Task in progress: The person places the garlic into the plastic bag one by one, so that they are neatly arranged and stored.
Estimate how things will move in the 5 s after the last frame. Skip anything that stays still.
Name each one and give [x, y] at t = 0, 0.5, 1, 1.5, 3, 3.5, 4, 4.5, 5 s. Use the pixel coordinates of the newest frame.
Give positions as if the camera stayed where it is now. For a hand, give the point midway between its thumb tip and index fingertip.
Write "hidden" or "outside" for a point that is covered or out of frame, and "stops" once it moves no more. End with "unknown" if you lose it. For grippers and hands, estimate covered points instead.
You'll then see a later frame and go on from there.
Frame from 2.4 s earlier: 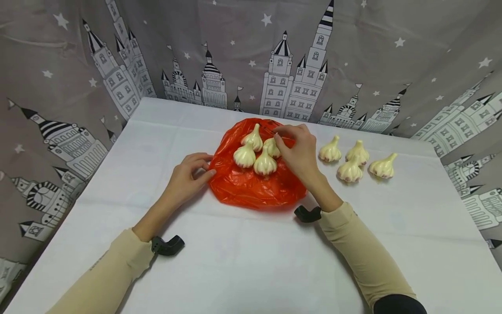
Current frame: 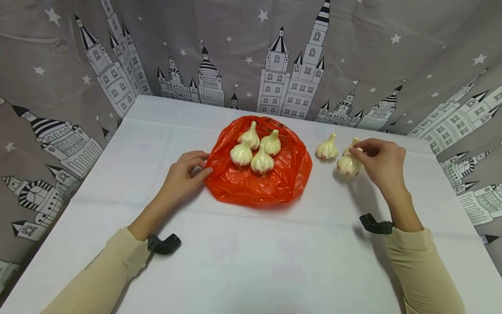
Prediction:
garlic bulb: [349, 164] [335, 160] [311, 156] [289, 154] [287, 159] stops
right hand: [343, 147] [328, 143] [302, 136] [278, 137] [304, 130] [355, 132] [380, 135] [382, 142] [377, 149]

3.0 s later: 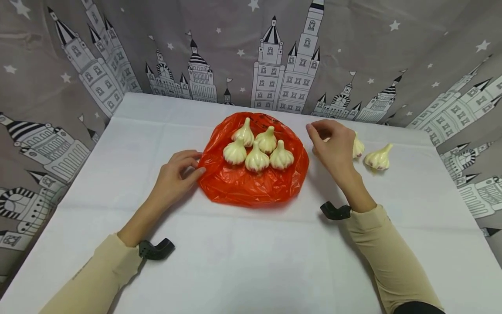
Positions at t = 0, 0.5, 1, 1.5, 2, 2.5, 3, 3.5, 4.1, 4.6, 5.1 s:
garlic bulb: [378, 160] [378, 160] [378, 160] [378, 160] [376, 160] [381, 157] [385, 151] [349, 152] [315, 162] [299, 164] [261, 164]
right hand: [299, 126] [352, 127] [378, 130] [381, 136] [376, 144] [381, 143] [388, 136] [350, 136] [314, 145] [295, 148] [256, 150]

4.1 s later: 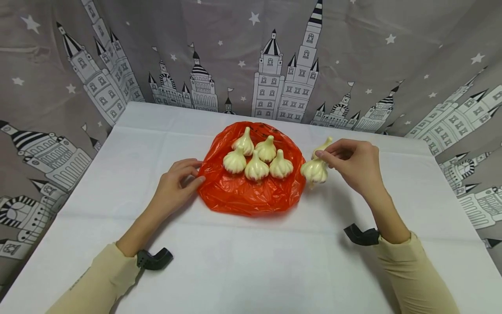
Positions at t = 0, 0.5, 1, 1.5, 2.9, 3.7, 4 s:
garlic bulb: [315, 170] [298, 173] [261, 172] [229, 176] [228, 180] stops
right hand: [313, 153] [294, 157] [256, 158] [220, 159] [240, 150] [293, 135] [322, 131]

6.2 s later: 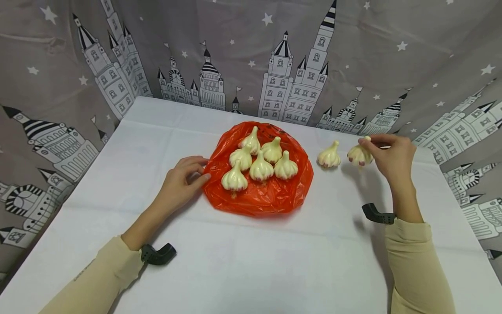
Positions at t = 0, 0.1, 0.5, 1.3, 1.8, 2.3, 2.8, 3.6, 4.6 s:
garlic bulb: [360, 154] [361, 153] [353, 152] [333, 158] [312, 167] [290, 174] [275, 182] [259, 191] [258, 190]
right hand: [354, 139] [354, 137] [347, 136] [325, 142] [302, 151] [283, 159] [269, 167] [250, 179] [265, 162]

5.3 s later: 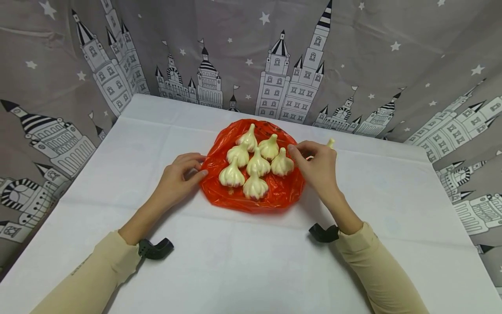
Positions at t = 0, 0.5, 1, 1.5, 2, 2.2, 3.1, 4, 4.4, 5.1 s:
garlic bulb: [331, 145] [331, 145] [331, 145] [331, 145] [323, 155] [323, 155] [322, 153] [294, 166] [290, 168] [282, 179]
right hand: [281, 148] [303, 138] [307, 136] [321, 134] [321, 139] [321, 140] [321, 135] [294, 142] [287, 146] [275, 158]

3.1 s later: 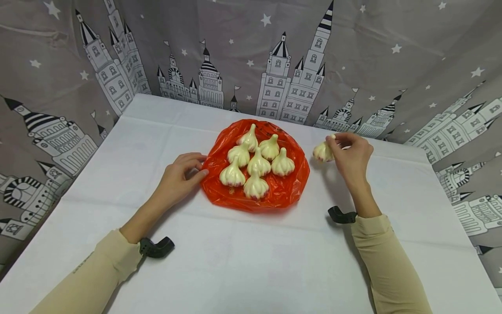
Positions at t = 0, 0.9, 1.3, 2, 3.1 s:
garlic bulb: [323, 151] [298, 161] [293, 163] [285, 175] [282, 184]
right hand: [322, 136] [294, 142] [288, 146] [276, 158] [268, 172]

